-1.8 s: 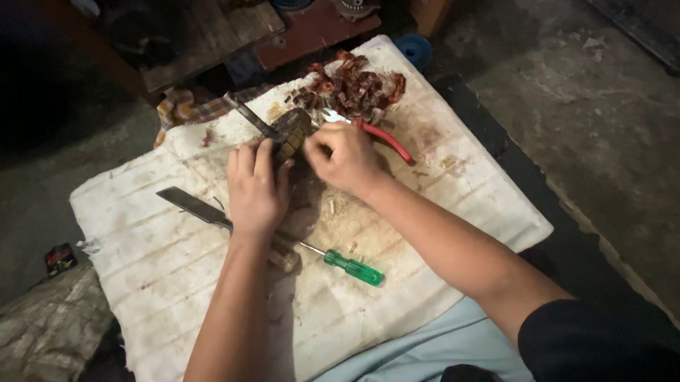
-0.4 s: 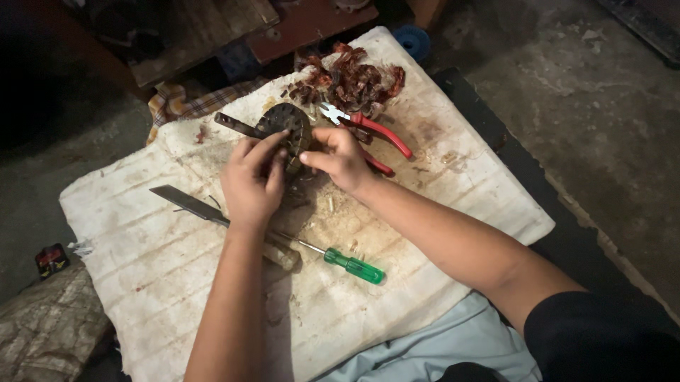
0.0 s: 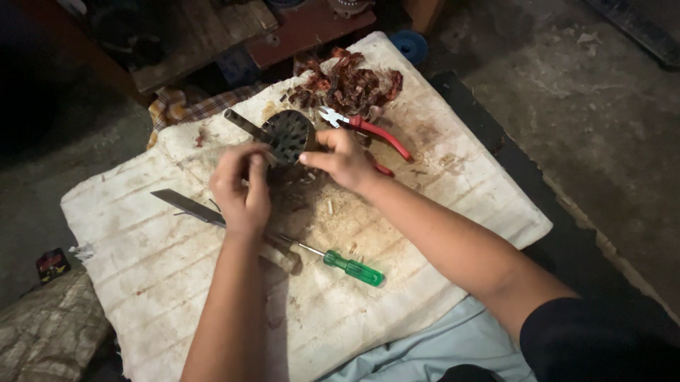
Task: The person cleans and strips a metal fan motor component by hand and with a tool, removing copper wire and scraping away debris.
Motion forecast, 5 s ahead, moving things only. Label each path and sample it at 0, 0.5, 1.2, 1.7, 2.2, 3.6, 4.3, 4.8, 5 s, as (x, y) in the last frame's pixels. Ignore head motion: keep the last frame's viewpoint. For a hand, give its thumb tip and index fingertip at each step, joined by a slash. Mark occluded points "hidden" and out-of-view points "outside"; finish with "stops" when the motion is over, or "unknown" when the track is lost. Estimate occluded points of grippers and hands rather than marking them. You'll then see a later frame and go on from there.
round metal fan motor stator with shaft: (287, 136) (284, 135) (271, 130) (278, 132) (251, 118) (254, 131) (247, 130) (245, 119) (246, 120)
left hand: (257, 155)/(263, 147) (291, 176)/(279, 150) (284, 163)/(265, 140) (290, 168)/(271, 145) (251, 139)/(233, 132) (270, 160)/(241, 136) (258, 150)/(224, 134) (265, 155)/(224, 124) (265, 157)/(208, 119)
right hand: (303, 157)/(307, 160) (304, 149)/(304, 151) (297, 152)/(290, 142) (298, 154)/(298, 150) (270, 152)/(259, 128) (264, 135)/(265, 126) (288, 108)/(289, 114) (263, 138)/(263, 125) (262, 135)/(260, 125)

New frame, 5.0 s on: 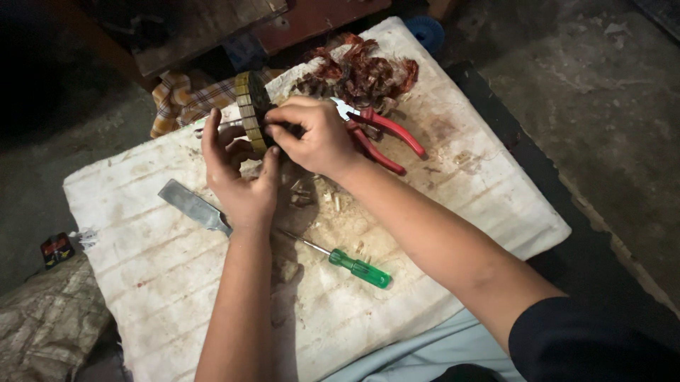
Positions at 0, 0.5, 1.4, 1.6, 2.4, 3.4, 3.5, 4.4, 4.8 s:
round metal fan motor stator with shaft: (253, 111) (253, 116) (229, 113) (233, 107) (243, 108) (251, 108) (249, 109) (230, 115) (226, 114)
left hand: (272, 150)/(214, 109) (267, 150)/(213, 121) (263, 147)/(198, 106) (260, 145)/(205, 105) (258, 150)/(213, 115) (266, 151)/(222, 119) (264, 149)/(222, 120) (245, 143)/(205, 125) (253, 143)/(208, 117)
right hand: (269, 128)/(268, 117) (304, 94)/(312, 94) (268, 146)/(255, 127) (268, 145)/(255, 116) (259, 127)/(258, 118) (269, 133)/(276, 127) (267, 131)/(272, 124) (282, 125)/(283, 123) (272, 147)/(263, 117)

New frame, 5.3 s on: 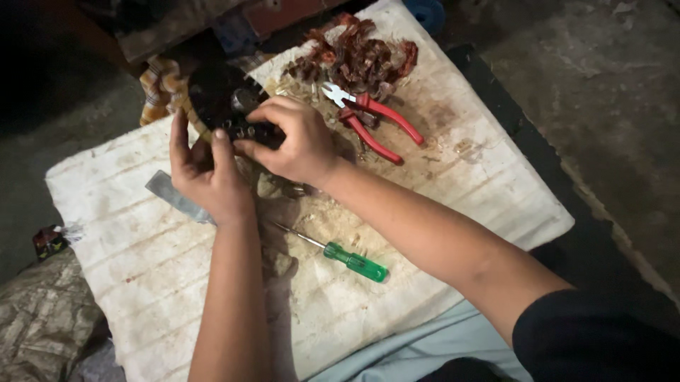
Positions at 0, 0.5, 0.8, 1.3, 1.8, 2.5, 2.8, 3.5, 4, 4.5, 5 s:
left hand: (219, 135)/(181, 111) (227, 134)/(194, 114) (230, 136)/(196, 118) (235, 142)/(202, 127) (224, 140)/(203, 125) (231, 137)/(205, 129) (230, 136)/(206, 129) stops
right hand: (238, 145)/(252, 119) (248, 127)/(239, 108) (240, 130)/(230, 114) (240, 118)/(242, 116) (238, 116)/(245, 112) (240, 123)/(246, 119) (241, 124)/(250, 119) (244, 125)/(236, 117) (246, 127)/(249, 122) (239, 131)/(251, 124) (245, 128)/(239, 120)

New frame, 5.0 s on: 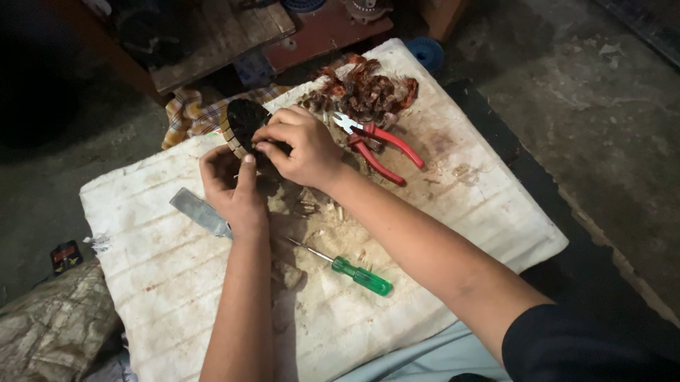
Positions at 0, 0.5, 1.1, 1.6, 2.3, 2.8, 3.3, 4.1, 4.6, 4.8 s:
left hand: (249, 158)/(230, 149) (251, 156)/(232, 151) (246, 153)/(231, 152) (244, 151)/(230, 149) (256, 155)/(242, 145) (257, 152)/(242, 144) (257, 155)/(233, 147) (270, 159)/(244, 145) (266, 159)/(234, 144) (280, 162)/(249, 147)
right hand: (263, 145)/(258, 138) (263, 143)/(258, 139) (261, 146)/(256, 140) (281, 119)/(282, 121) (273, 165)/(261, 141) (270, 151)/(264, 141) (270, 136)/(271, 136) (267, 144)/(268, 140) (293, 115)/(293, 118) (297, 120)/(291, 123)

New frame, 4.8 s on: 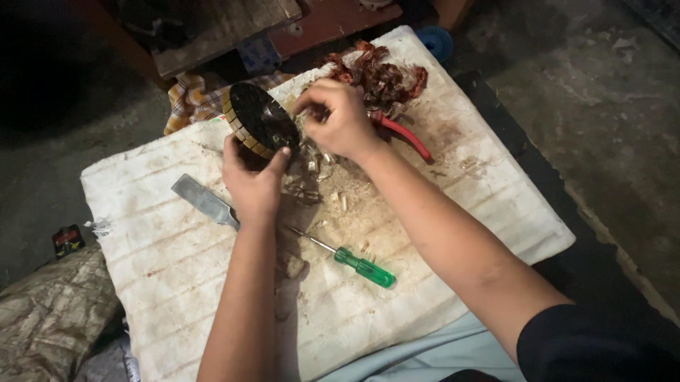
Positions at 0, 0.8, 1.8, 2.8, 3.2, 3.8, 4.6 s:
round metal fan motor stator with shaft: (260, 121) (259, 121) (254, 111) (250, 117) (247, 116) (252, 114) (253, 118)
left hand: (285, 152)/(254, 135) (285, 151)/(255, 132) (256, 151)/(231, 120) (260, 148)/(233, 127) (259, 140)/(240, 128) (263, 142)/(236, 130) (263, 144)/(241, 134)
right hand: (303, 110)/(297, 112) (314, 118)/(308, 116) (273, 135)/(268, 126) (277, 138)/(272, 132) (280, 136)/(275, 132) (284, 133)/(277, 127) (292, 121)/(292, 123)

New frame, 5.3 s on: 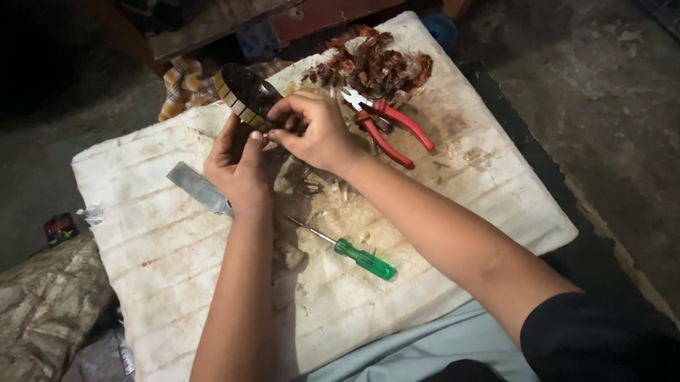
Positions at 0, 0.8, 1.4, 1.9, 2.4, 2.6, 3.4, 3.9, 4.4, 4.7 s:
round metal fan motor stator with shaft: (249, 99) (250, 100) (252, 100) (248, 98) (249, 100) (253, 101) (251, 100) (257, 104) (259, 107) (255, 111)
left hand: (254, 133)/(235, 110) (252, 129)/(240, 118) (255, 131)/(243, 122) (252, 128)/(240, 124) (258, 130)/(244, 125) (264, 134)/(246, 129) (268, 131)/(254, 127) (265, 125)/(255, 145) (277, 126)/(245, 118) (253, 128)/(238, 112)
right hand: (273, 133)/(275, 118) (282, 129)/(275, 120) (282, 127)/(277, 118) (280, 128)/(278, 118) (281, 124)/(282, 119) (283, 124)/(288, 121) (279, 121)/(286, 121) (283, 121)/(293, 130) (324, 110)/(322, 102) (285, 150)/(285, 115)

